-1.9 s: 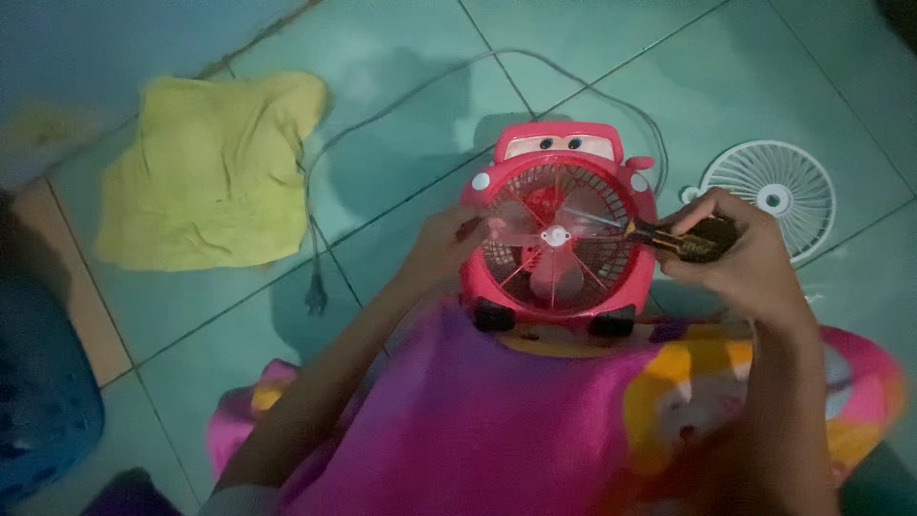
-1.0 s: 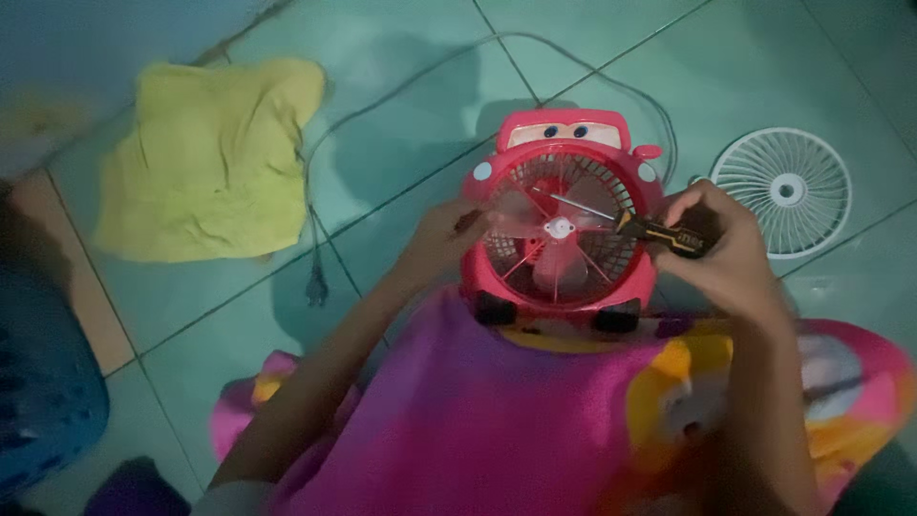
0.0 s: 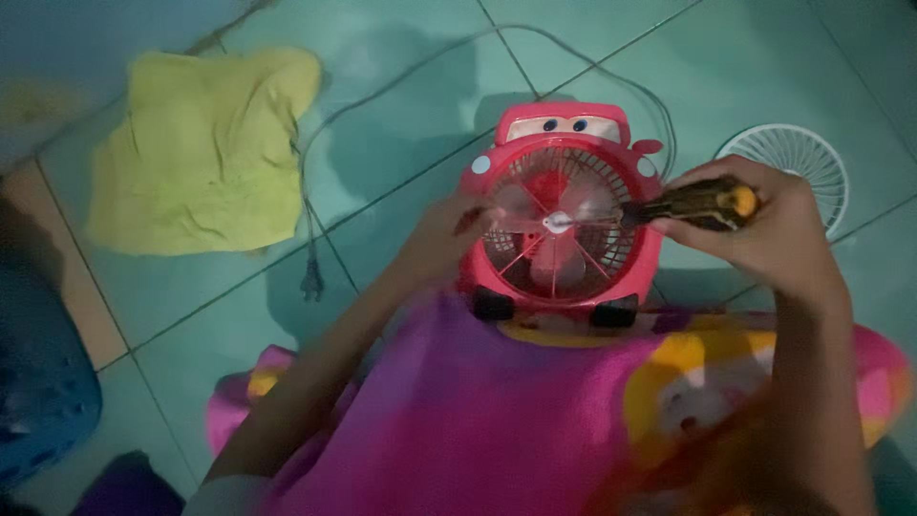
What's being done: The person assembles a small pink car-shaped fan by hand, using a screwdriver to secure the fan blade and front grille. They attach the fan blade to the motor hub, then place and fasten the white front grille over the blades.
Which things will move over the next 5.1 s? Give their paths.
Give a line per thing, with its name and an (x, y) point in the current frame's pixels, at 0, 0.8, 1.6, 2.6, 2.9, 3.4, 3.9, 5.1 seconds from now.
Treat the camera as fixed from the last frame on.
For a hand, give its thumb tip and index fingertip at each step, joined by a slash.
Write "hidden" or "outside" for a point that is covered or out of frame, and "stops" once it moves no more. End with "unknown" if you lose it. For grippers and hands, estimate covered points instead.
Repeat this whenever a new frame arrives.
black and yellow screwdriver: (681, 208) (614, 189) (583, 197) (563, 188) (582, 192) (561, 198) (559, 222) (582, 194)
left hand: (492, 219)/(495, 210) (492, 224)/(499, 213) (490, 216)/(483, 169) (487, 221)/(482, 171) (482, 220)/(472, 175) (486, 236)/(478, 187) (483, 228)/(472, 177) (489, 230)/(470, 174)
right hand: (663, 230)/(677, 193) (595, 200)/(618, 173) (545, 213)/(584, 180) (550, 195)/(550, 155) (567, 204)/(589, 171) (577, 191)/(540, 181) (536, 229)/(572, 200) (552, 185)/(572, 156)

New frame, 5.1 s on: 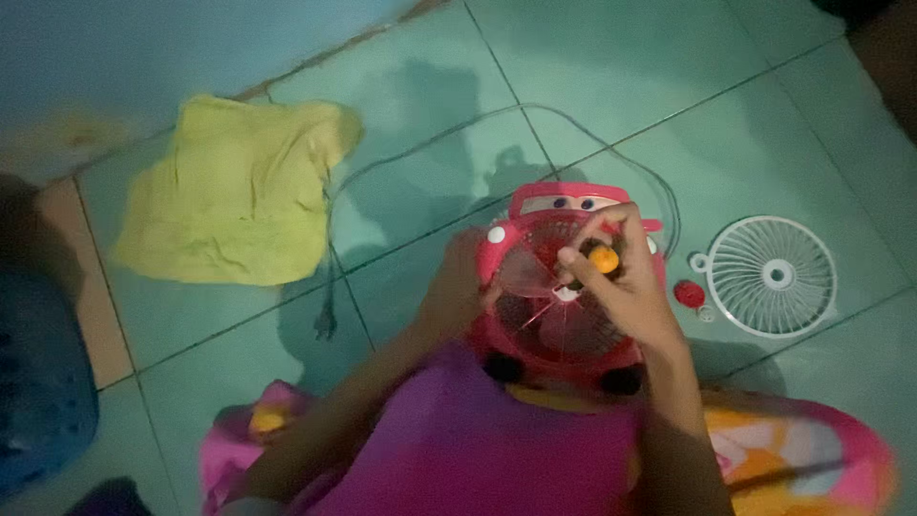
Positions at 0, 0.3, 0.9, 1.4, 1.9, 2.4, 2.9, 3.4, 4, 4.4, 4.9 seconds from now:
black and yellow screwdriver: (595, 264) (569, 269) (589, 283) (579, 270) (585, 261) (598, 264) (575, 263) (572, 278) (596, 271) (599, 279) (579, 284)
right hand: (568, 253)/(587, 229) (571, 278)/(550, 265) (552, 286)/(593, 256) (570, 285)/(564, 257) (592, 264)/(577, 231) (568, 271)/(616, 246) (573, 271)/(567, 245) (592, 290)/(560, 271) (599, 276)/(594, 247) (577, 302)/(596, 262) (596, 284)/(566, 245)

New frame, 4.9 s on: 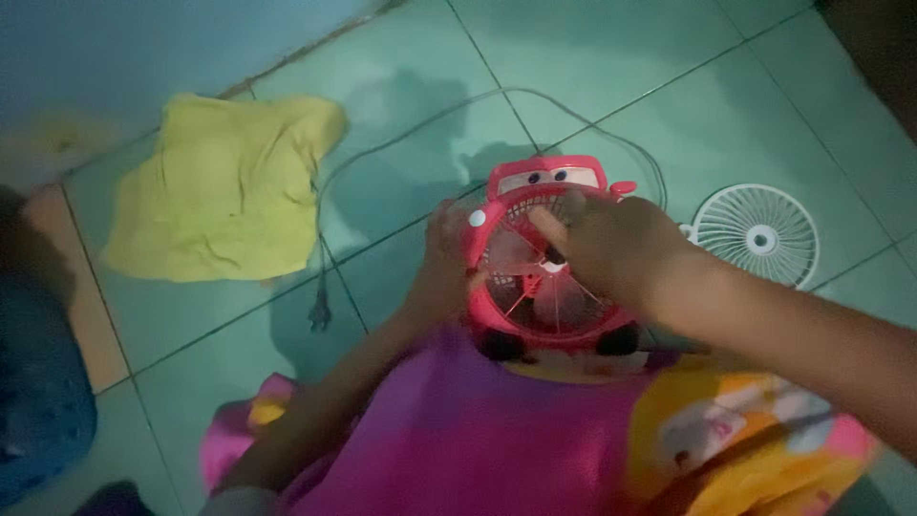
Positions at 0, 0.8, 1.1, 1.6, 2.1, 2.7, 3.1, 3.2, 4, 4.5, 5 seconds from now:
black and yellow screwdriver: (559, 254) (555, 258) (553, 255) (546, 263) (539, 270) (550, 226) (564, 235) (582, 247) (558, 235) (559, 261) (567, 213)
left hand: (485, 271)/(475, 215) (488, 273)/(464, 211) (486, 269)/(476, 215) (489, 270)/(474, 215) (513, 289)/(514, 210) (574, 204)/(560, 229) (608, 225)/(605, 229) (612, 215)/(589, 248) (590, 202)/(577, 241) (598, 243)/(585, 261) (600, 204)/(596, 223)
right hand: (576, 252)/(544, 215) (587, 264)/(564, 219) (547, 261)/(556, 223) (571, 282)/(534, 223) (544, 296)/(534, 265) (591, 249)/(638, 198) (565, 274)/(577, 249) (558, 269)/(563, 258) (554, 271)/(547, 258) (563, 260)/(573, 221) (596, 260)/(631, 228)

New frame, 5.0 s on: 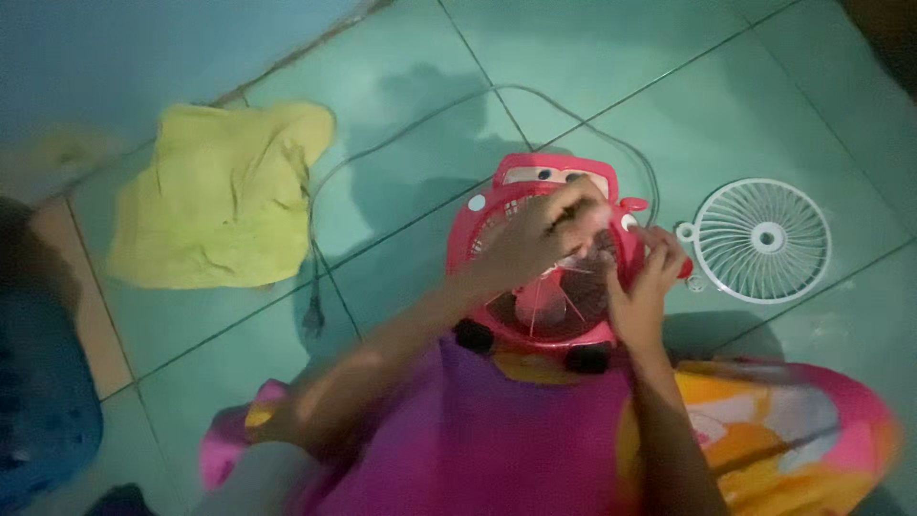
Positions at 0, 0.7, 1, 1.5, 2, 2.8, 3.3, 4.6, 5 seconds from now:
black and yellow screwdriver: (567, 219) (582, 240) (585, 244) (522, 196) (526, 182) (525, 216) (521, 214) (538, 203) (542, 233)
left hand: (601, 210)/(598, 229) (635, 239)/(595, 269) (642, 260)/(609, 253) (550, 191)/(524, 177) (568, 148)/(549, 139) (519, 158)/(540, 210) (511, 152)/(525, 208) (572, 195)/(544, 197) (548, 205)/(554, 157)
right hand: (600, 262)/(636, 228) (600, 265)/(647, 232) (599, 261)/(632, 230) (604, 268)/(634, 228) (607, 267)/(638, 230) (605, 267)/(635, 225) (607, 269)/(637, 229) (546, 271)/(550, 224) (540, 257)/(551, 223)

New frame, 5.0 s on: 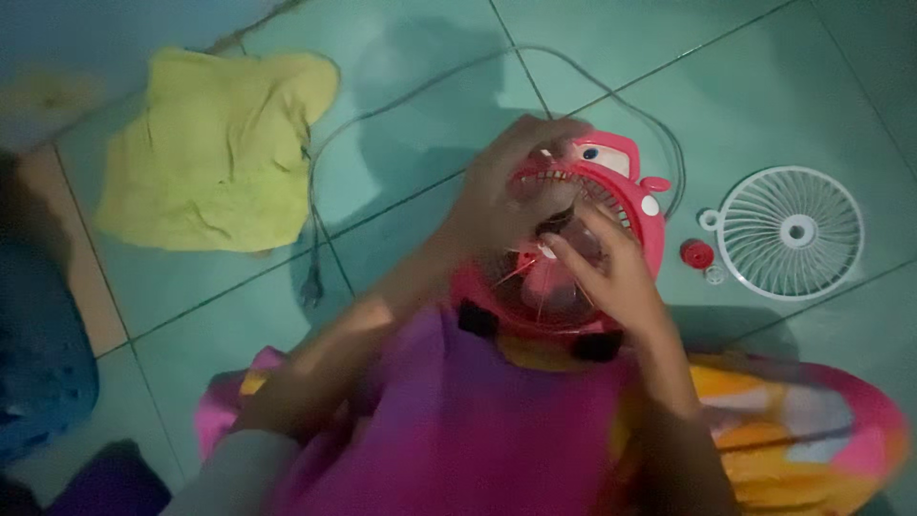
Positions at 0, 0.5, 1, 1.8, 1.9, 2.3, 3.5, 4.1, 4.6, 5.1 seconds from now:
black and yellow screwdriver: (556, 218) (565, 214) (538, 221) (538, 218) (539, 216) (537, 213) (547, 219) (569, 227) (556, 230) (572, 200)
left hand: (565, 189)/(576, 136) (567, 246)/(563, 178) (573, 247)/(556, 162) (562, 237)/(567, 179) (562, 235)/(567, 176) (558, 234)/(554, 175) (572, 243)/(562, 178) (586, 257)/(582, 210) (591, 250)/(551, 193) (575, 224)/(587, 178)
right hand: (552, 242)/(565, 207) (555, 248)/(579, 223) (545, 245)/(552, 201) (547, 257)/(550, 230) (546, 257)/(549, 232) (547, 255)/(555, 219) (562, 262)/(566, 216) (556, 267)/(564, 224) (556, 257)/(569, 229) (564, 246)/(568, 222)

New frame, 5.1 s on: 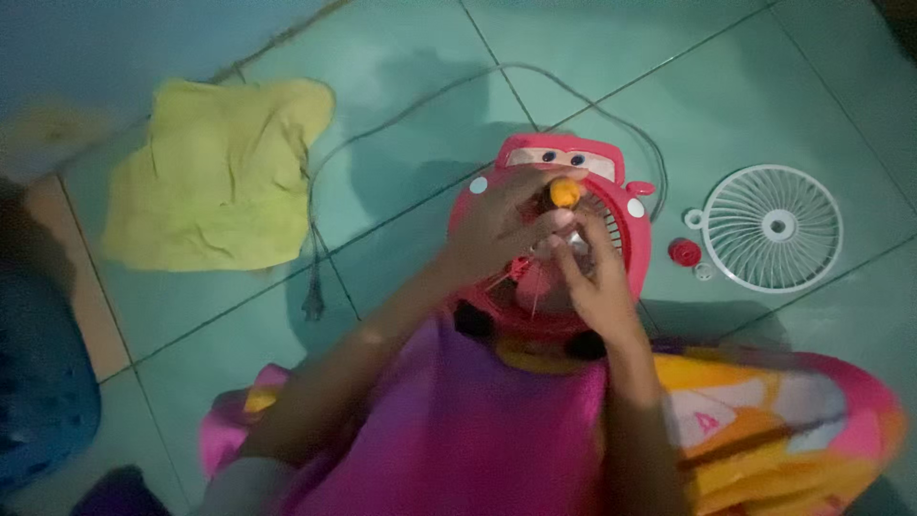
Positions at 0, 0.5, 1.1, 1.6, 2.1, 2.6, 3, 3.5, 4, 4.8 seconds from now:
black and yellow screwdriver: (562, 198) (543, 216) (561, 206) (542, 238) (563, 230) (533, 216) (571, 201) (542, 219) (547, 232) (571, 218)
left hand: (564, 219)/(575, 175) (581, 228)/(552, 179) (566, 233)/(568, 168) (580, 252)/(565, 212) (577, 256)/(593, 213) (561, 234)/(525, 182) (574, 226)/(588, 184) (581, 234)/(540, 189) (564, 249)/(580, 213) (573, 235)/(587, 194)
right hand: (556, 243)/(560, 221) (539, 256)/(549, 224) (558, 258)/(569, 209) (542, 266)/(552, 238) (553, 265)/(555, 231) (537, 252)/(547, 208) (567, 239)/(570, 211) (548, 253)/(567, 225) (555, 260)/(562, 226) (554, 251)/(574, 209)

